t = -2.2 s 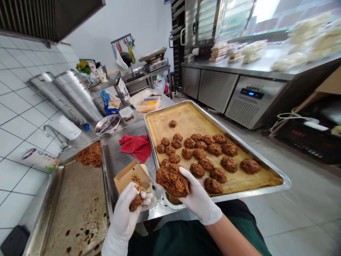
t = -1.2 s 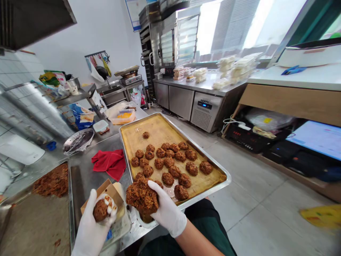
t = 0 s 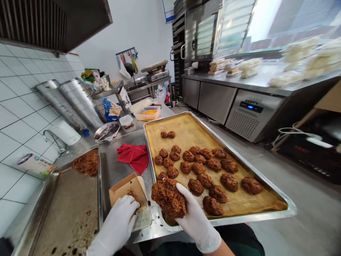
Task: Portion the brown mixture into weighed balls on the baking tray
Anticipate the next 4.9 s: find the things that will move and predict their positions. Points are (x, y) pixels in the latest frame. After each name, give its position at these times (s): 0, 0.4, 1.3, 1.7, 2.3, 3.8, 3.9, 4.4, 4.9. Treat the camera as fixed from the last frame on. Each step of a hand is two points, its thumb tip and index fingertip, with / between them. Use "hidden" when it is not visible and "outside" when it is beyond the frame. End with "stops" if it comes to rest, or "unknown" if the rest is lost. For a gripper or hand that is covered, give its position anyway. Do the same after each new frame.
large lump of brown mixture: (169, 197) (167, 200) (177, 207) (174, 202) (173, 201) (176, 203) (176, 203) (175, 202) (172, 204)
small brown mixture ball: hidden hidden hidden hidden hidden (129, 194) (132, 197) (133, 202) (133, 202)
left hand: (133, 213)/(140, 207) (143, 207)/(143, 190) (169, 192)/(168, 199) (155, 238)/(157, 226) (146, 233)/(146, 217) (128, 196)/(130, 189) (131, 201)/(133, 194) (120, 190)/(120, 194) (163, 211)/(164, 196)
right hand: (171, 206)/(175, 185) (179, 186)/(167, 182) (178, 185)/(170, 185) (183, 188)/(175, 182) (180, 193)/(178, 185) (180, 184)/(167, 183) (179, 184)/(167, 183) (179, 183)/(166, 182) (179, 190)/(171, 183)

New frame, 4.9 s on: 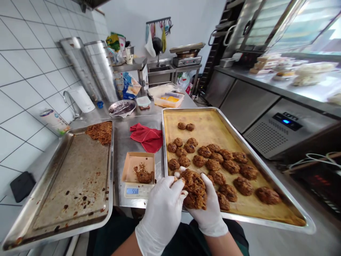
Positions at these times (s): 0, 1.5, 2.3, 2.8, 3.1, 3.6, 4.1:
left hand: (184, 193)/(187, 180) (181, 191)/(184, 190) (140, 173)/(144, 171) (134, 174)/(137, 172) (133, 174)/(136, 171) (179, 192)/(180, 187) (181, 192)/(185, 192)
right hand: (201, 179)/(192, 171) (194, 179)/(185, 171) (200, 177)/(191, 170) (197, 180)/(188, 170) (196, 175)/(183, 167) (202, 182)/(194, 172) (197, 179)/(187, 170)

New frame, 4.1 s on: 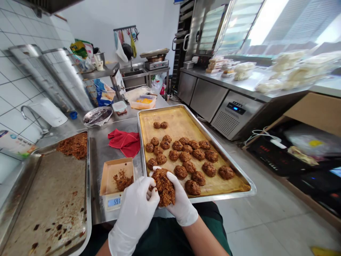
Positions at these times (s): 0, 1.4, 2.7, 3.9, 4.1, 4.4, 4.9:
left hand: (152, 189)/(156, 188) (108, 180)/(108, 180) (117, 182)/(118, 186) (127, 177)/(129, 171) (134, 184)/(131, 171) (132, 187)/(134, 176) (136, 189)/(127, 191)

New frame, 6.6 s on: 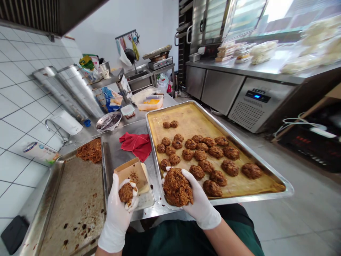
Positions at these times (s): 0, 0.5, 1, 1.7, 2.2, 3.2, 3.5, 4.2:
large lump of brown mixture: (177, 187) (178, 187) (178, 188) (180, 190) (183, 187) (185, 202) (185, 217) (179, 221)
small brown mixture ball: (126, 193) (136, 194) hidden hidden (158, 120) stops
left hand: (121, 177)/(131, 183) (139, 183)/(140, 186) unknown
right hand: (184, 188)/(180, 170) (183, 174)/(175, 169) (178, 197)/(183, 172) (184, 171)/(172, 169) (184, 170)/(173, 168) (198, 186)/(183, 179) (182, 198)/(178, 191) (187, 221)/(177, 193)

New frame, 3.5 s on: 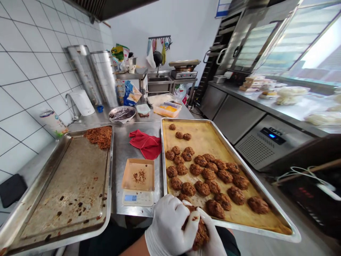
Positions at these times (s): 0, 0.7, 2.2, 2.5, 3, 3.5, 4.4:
large lump of brown mixture: (198, 229) (197, 231) (219, 234) (216, 220) (207, 213) (195, 193) (191, 190)
small brown mixture ball: hidden hidden (148, 192) (137, 175) (139, 181) stops
left hand: (193, 217)/(192, 219) (184, 214)/(185, 207) (158, 179)/(156, 186) (143, 176)/(144, 171) (136, 181)/(138, 177) (184, 209)/(185, 195) (163, 194)/(169, 189)
right hand: (195, 210)/(191, 202) (207, 233)/(194, 204) (236, 222)/(204, 202) (238, 212)/(208, 192) (224, 205)/(201, 191) (212, 189)/(194, 176) (206, 187)/(191, 175)

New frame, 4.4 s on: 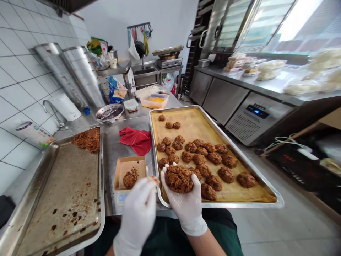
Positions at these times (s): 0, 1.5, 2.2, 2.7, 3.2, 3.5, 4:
small brown mixture ball: (129, 180) (129, 180) (129, 180) (129, 180) (129, 180) (134, 175) (122, 173)
left hand: (150, 188)/(156, 182) (129, 176)/(130, 179) (129, 172)/(133, 167) (172, 181)/(178, 173) (130, 167)/(136, 164) (136, 181)/(137, 174) (131, 161)/(131, 169)
right hand: (192, 173)/(178, 163) (189, 173)/(175, 165) (187, 172)/(175, 164) stops

